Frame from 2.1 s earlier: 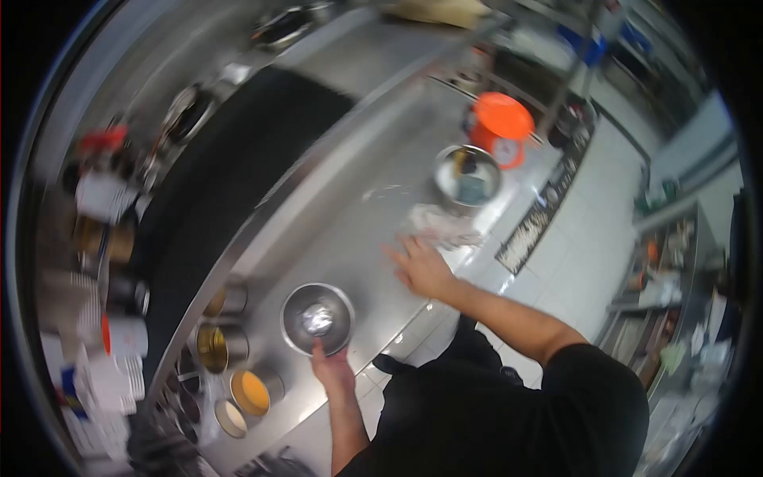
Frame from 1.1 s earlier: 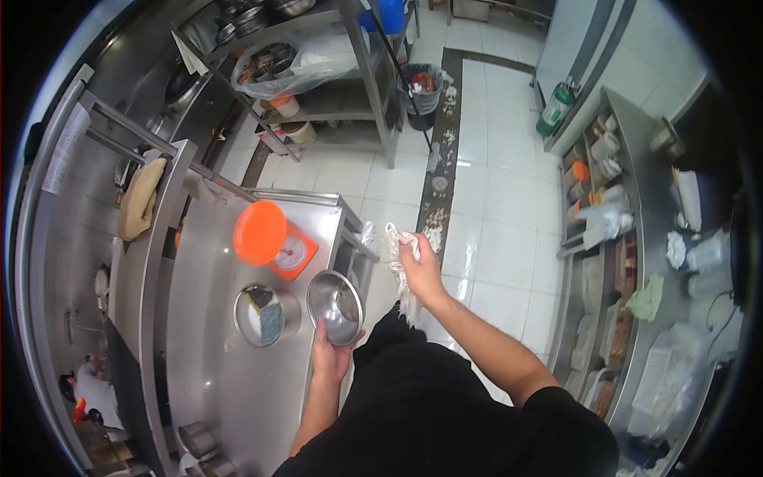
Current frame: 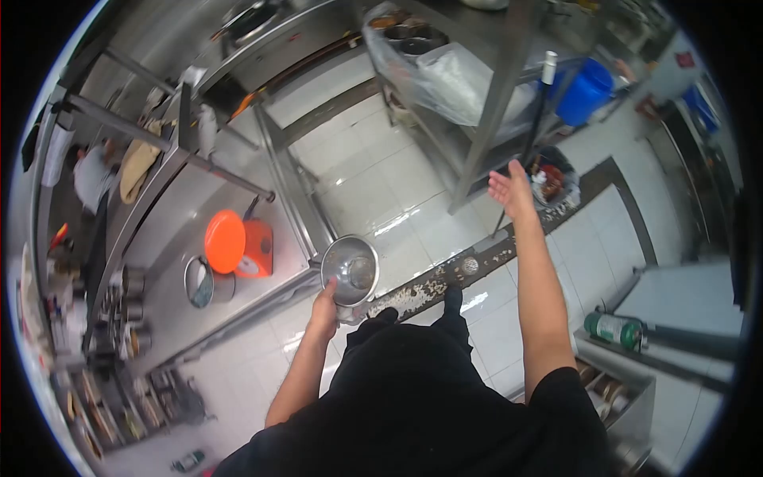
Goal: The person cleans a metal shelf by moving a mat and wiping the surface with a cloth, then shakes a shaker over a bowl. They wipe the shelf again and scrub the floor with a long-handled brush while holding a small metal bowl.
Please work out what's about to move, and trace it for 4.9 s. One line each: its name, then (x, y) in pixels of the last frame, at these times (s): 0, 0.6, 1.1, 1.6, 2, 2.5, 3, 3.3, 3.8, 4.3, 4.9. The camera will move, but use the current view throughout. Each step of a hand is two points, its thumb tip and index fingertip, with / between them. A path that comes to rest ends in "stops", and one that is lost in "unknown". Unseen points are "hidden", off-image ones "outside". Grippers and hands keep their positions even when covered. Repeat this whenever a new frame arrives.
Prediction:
small metal bowl: (351, 270) (370, 311) (362, 327) (337, 350) (313, 351) (342, 382) (377, 394) (370, 389) (368, 385) (375, 394) (373, 387)
white cloth: (351, 314) (401, 343) (387, 362) (353, 385) (333, 380) (375, 401) (412, 403) (406, 399) (404, 395) (411, 403) (407, 398)
long-handled floor brush: (525, 161) (525, 161) (527, 184) (503, 306) (433, 263) (374, 185) (367, 173) (379, 180) (405, 211) (380, 193) (426, 239)
left hand: (332, 280)/(348, 283) (361, 327)/(378, 324) (354, 341)/(368, 339) (327, 363)/(342, 362) (305, 363)/(321, 360) (340, 395)/(356, 388) (377, 406)/(392, 396) (368, 404)/(385, 392) (367, 398)/(383, 388) (376, 408)/(393, 395) (373, 402)/(388, 393)
right hand: (509, 164)/(510, 163) (548, 157)/(525, 156) (537, 162)/(533, 159) (517, 343)/(511, 343) (471, 339)/(471, 338) (411, 217)/(415, 218) (411, 189)/(414, 191) (432, 204)/(436, 204) (472, 243)/(476, 240) (435, 221)/(439, 221) (504, 268)/(508, 266)

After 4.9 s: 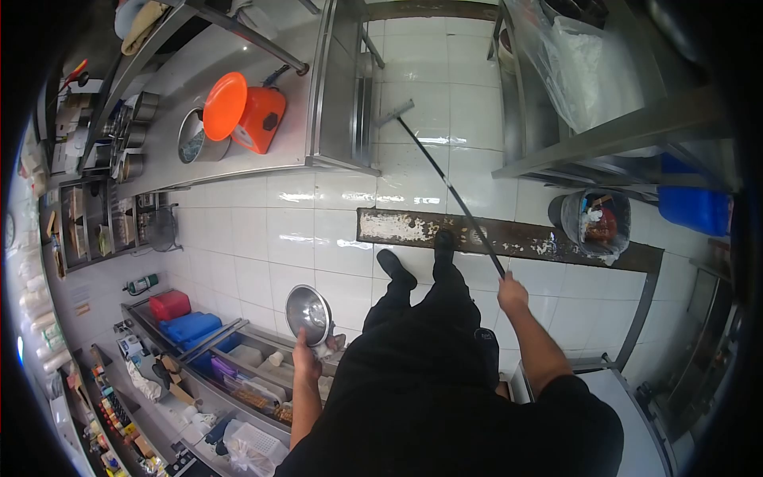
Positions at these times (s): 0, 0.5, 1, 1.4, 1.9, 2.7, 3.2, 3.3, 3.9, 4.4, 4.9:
small metal bowl: (309, 315) (309, 312) (312, 317) (314, 301) (320, 297) (305, 314) (313, 326) (310, 322) (282, 311) (274, 312) (291, 334)
white cloth: (331, 346) (331, 342) (333, 349) (335, 335) (339, 333) (329, 344) (336, 354) (333, 352) (300, 341) (293, 342) (311, 363)
long-handled floor brush: (452, 190) (436, 161) (430, 153) (452, 211) (477, 240) (433, 96) (431, 110) (432, 118) (452, 264) (427, 220) (424, 197)
left hand: (301, 328)/(320, 328) (302, 325)/(323, 323) (302, 331)/(325, 328) (304, 313)/(327, 312) (312, 310)/(332, 310) (300, 327)/(317, 324) (304, 341)/(323, 335) (301, 336)/(320, 330) (276, 322)/(291, 320) (270, 326)/(285, 322) (285, 347)/(301, 342)
right hand: (501, 280)/(507, 280) (489, 245)/(495, 246) (482, 221)/(489, 226) (526, 277)/(535, 279) (541, 332)/(549, 335) (463, 163)/(469, 166) (478, 179)/(480, 181) (480, 188)/(483, 190) (475, 377)/(483, 374) (466, 318)/(470, 321) (466, 276)/(474, 277)

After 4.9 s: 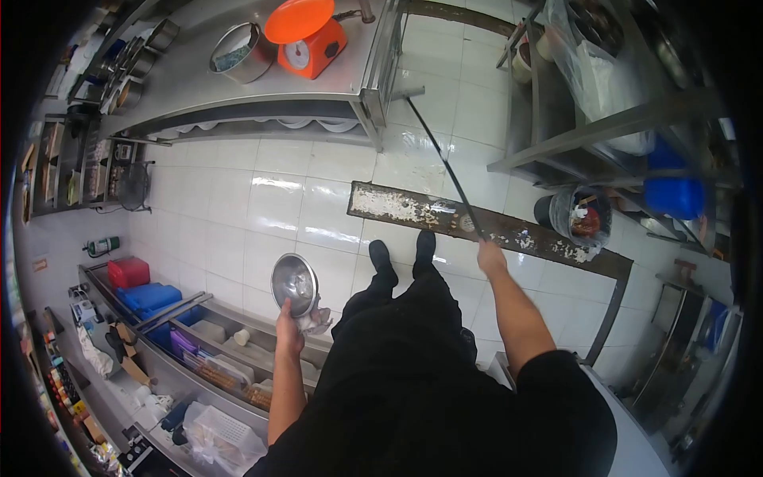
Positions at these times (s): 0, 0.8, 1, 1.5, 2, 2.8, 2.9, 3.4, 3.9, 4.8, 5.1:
small metal bowl: (294, 284) (306, 266) (306, 263) (304, 260) (293, 259) (294, 261) (291, 262) (273, 296) (293, 327) (282, 289) (279, 301)
white cloth: (315, 321) (323, 305) (320, 303) (318, 299) (310, 297) (312, 297) (310, 297) (300, 324) (321, 353) (308, 319) (305, 330)
long-handled floor brush: (446, 162) (471, 245) (470, 224) (468, 291) (453, 229) (464, 284) (461, 279) (325, 199) (303, 185) (429, 228) (354, 191)
left hand: (286, 299)/(305, 295) (297, 281)/(316, 279) (296, 278)/(315, 278) (295, 273)/(314, 274) (284, 273)/(303, 271) (287, 275)/(305, 273) (282, 276)/(300, 275) (270, 311)/(286, 305) (289, 342)/(304, 335) (279, 305)/(295, 299) (275, 315)/(292, 309)
right hand: (479, 240)/(483, 245) (505, 349)/(509, 358) (501, 323)/(505, 333) (490, 392)/(493, 401) (490, 325)/(496, 334) (517, 384)/(524, 392) (521, 375)/(529, 382) (420, 241)/(434, 241) (378, 201)/(388, 198) (528, 299)/(539, 302) (436, 238)/(447, 237)

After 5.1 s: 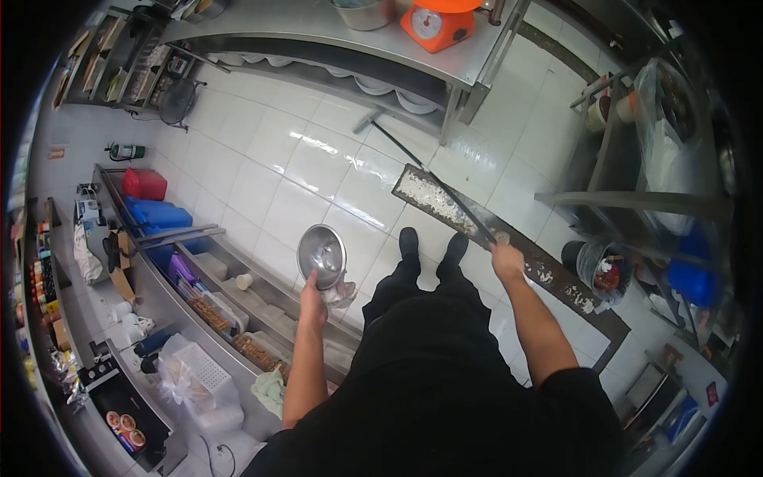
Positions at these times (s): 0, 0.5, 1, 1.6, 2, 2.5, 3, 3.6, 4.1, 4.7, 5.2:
small metal bowl: (322, 256) (329, 253) (339, 225) (348, 213) (369, 208) (390, 191) (383, 211) (382, 217) (351, 194) (347, 164) (372, 183)
white cloth: (340, 293) (345, 291) (347, 267) (351, 257) (365, 251) (382, 236) (387, 258) (395, 267) (357, 237) (356, 208) (378, 216)
long-handled floor brush: (429, 173) (459, 208) (499, 280) (495, 290) (516, 314) (594, 356) (619, 284) (646, 252) (624, 220) (540, 158) (540, 158)
left hand: (314, 269)/(332, 269) (320, 266)/(338, 265) (330, 239)/(348, 242) (337, 226)/(356, 232) (353, 217)/(366, 224) (378, 202)/(393, 209) (370, 224)/(390, 228) (371, 234)/(385, 235) (341, 207)/(362, 211) (337, 177)/(359, 183) (365, 187)/(376, 200)
right hand: (491, 244)/(499, 246) (513, 298)/(520, 302) (531, 383)/(537, 390) (510, 392)/(515, 397) (528, 427)/(528, 433) (604, 413)/(606, 416) (671, 280)/(674, 276) (523, 248)/(525, 242) (642, 212)/(657, 242) (561, 217)/(571, 219) (530, 216)/(535, 216)

